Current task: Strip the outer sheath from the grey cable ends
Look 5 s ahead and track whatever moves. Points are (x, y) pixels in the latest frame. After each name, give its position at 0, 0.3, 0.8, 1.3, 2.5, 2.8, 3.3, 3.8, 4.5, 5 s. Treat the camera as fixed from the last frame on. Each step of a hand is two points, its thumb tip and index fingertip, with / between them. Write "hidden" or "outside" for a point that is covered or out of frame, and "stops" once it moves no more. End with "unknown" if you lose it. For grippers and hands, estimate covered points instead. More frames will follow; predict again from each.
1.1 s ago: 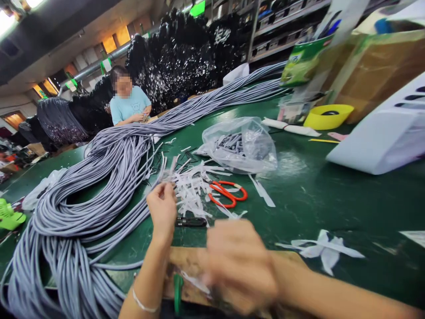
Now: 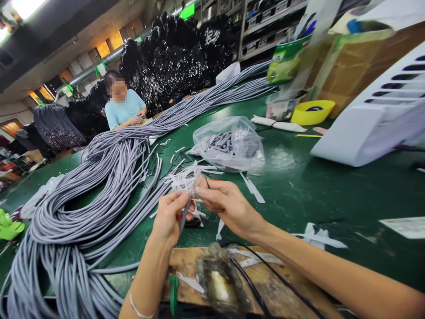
grey cable: (185, 213) (181, 207) (186, 201) (179, 202) (186, 194) (186, 194) (177, 196) (185, 191) (180, 187) (189, 190)
thin dark metal pick: (207, 183) (205, 183) (216, 184) (211, 188) hidden hidden (204, 197) (203, 191) (206, 186) (209, 182)
left hand: (194, 193)/(192, 199) (188, 190)/(187, 196) (193, 194)/(192, 199) (183, 190)/(185, 191) (196, 196)/(190, 198) (191, 196)/(188, 195) (184, 191)/(183, 186) (192, 192)/(187, 186) (188, 193)/(180, 182) (196, 203)/(194, 194)
right hand: (194, 190)/(209, 204) (189, 196)/(197, 213) (191, 183)/(190, 178) (197, 182)/(202, 189) (190, 192)/(197, 203) (194, 191)/(198, 203) (182, 194)/(185, 200) (189, 190)/(190, 195) (186, 189)/(187, 191) (191, 190)/(189, 184)

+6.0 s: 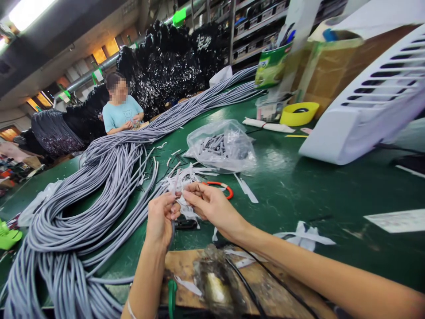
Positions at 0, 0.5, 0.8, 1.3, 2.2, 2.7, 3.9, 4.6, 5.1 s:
grey cable: (176, 190) (179, 194) (179, 201) (167, 202) (176, 205) (179, 219) (179, 210) (180, 211) (179, 200)
thin dark metal pick: (206, 187) (213, 177) (232, 163) (223, 168) (212, 175) (214, 178) (214, 177) (227, 171) (252, 155)
left hand: (176, 196)/(175, 198) (180, 195)/(182, 198) (181, 197)/(181, 199) (170, 191)/(169, 189) (175, 188)/(180, 199) (155, 185)/(160, 191) (179, 192)/(177, 195) (169, 191)/(164, 188) (191, 201)/(182, 197)
right hand: (180, 192)/(184, 197) (189, 177)/(195, 179) (202, 162)/(209, 169) (174, 206)/(176, 188) (188, 180)/(192, 188) (190, 178)/(193, 187) (190, 175)/(193, 186) (197, 169)/(197, 176) (208, 159)/(213, 161)

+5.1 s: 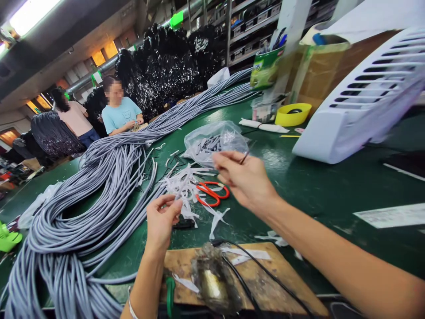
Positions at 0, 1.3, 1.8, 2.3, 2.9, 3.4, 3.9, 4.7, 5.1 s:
grey cable: (177, 200) (167, 197) (170, 195) (176, 196) (183, 199) (184, 200) (184, 199) (180, 214) (175, 213)
thin dark metal pick: (245, 156) hidden (205, 218) hidden hidden hidden hidden (201, 219) (198, 216)
left hand: (188, 201)/(179, 198) (178, 198)/(175, 191) (174, 196)/(175, 192) (179, 200)/(180, 195) (185, 202)/(187, 201) (184, 204)/(189, 196) (186, 202)/(186, 197) (179, 196)/(178, 204) (173, 195)/(172, 204)
right hand: (204, 160)/(209, 162) (192, 183)/(189, 183) (187, 197)/(179, 203) (190, 188)/(195, 194) (190, 190)/(194, 195) (187, 191)/(196, 199) (193, 183)/(197, 192) (184, 201)/(183, 207) (180, 209)/(181, 215)

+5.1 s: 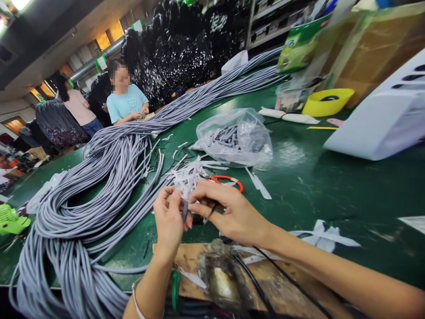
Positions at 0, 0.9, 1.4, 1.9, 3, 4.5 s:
grey cable: (185, 207) (157, 193) (179, 212) (187, 196) (193, 197) (201, 192)
thin dark metal pick: (211, 212) hidden hidden hidden (255, 194) hidden
left hand: (182, 188)/(180, 198) (152, 186)/(155, 192) (158, 183)/(163, 194) (188, 202)/(189, 203) (185, 197)/(186, 207) (198, 192)/(208, 193)
right hand: (190, 204)/(191, 210) (181, 212)/(192, 214) (181, 197)/(187, 202) (192, 180)/(196, 186) (210, 177)/(206, 182) (201, 178)/(223, 197)

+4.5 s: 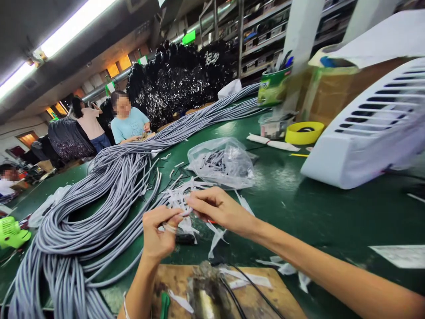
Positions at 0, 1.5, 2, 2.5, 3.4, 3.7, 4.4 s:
grey cable: (184, 214) (175, 207) (176, 207) (176, 205) (161, 213) (181, 212) (181, 214)
left hand: (182, 213)/(192, 214) (172, 210)/(179, 207) (173, 211)/(179, 208) (171, 210)/(176, 203) (169, 203)/(175, 206) (180, 212)/(188, 214) (178, 212)/(184, 215)
right hand: (181, 202)/(202, 219) (192, 200)/(197, 205) (193, 200)/(198, 204) (193, 200)/(195, 209) (188, 209)/(188, 208) (191, 207)/(189, 215) (192, 209)/(190, 214)

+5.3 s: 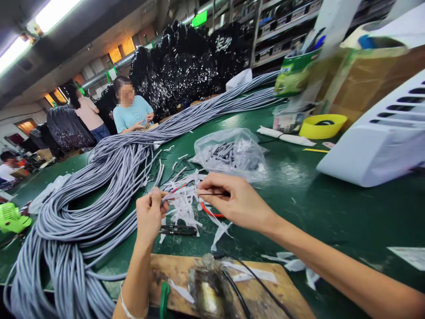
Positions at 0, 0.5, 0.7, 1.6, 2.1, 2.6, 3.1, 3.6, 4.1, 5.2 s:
grey cable: (166, 198) (175, 196) (163, 192) (157, 184) (166, 190) (159, 191) (167, 197) (188, 201) (181, 200) (175, 212)
thin dark metal pick: (214, 194) (214, 179) (206, 203) hidden hidden hidden hidden hidden hidden hidden
black thread snips: (179, 230) (179, 230) (179, 230) (179, 230) (173, 232) (182, 192) (181, 198) (206, 190) (201, 196) (202, 194)
left hand: (164, 189)/(174, 200) (176, 198)/(183, 198) (165, 189)/(170, 192) (160, 187)/(163, 183) (168, 193)/(168, 188) (163, 190)/(169, 198) (173, 193)/(174, 209) (191, 203)/(190, 206) (181, 195)/(187, 202) (177, 190)/(173, 198)
right hand: (199, 189)/(200, 196) (199, 184)/(201, 189) (188, 200)/(190, 205) (192, 244)/(192, 259) (179, 234)/(180, 233) (193, 193)/(190, 191) (187, 203)/(187, 198) (187, 190)/(201, 202) (184, 192)/(197, 207) (187, 193)/(193, 202)

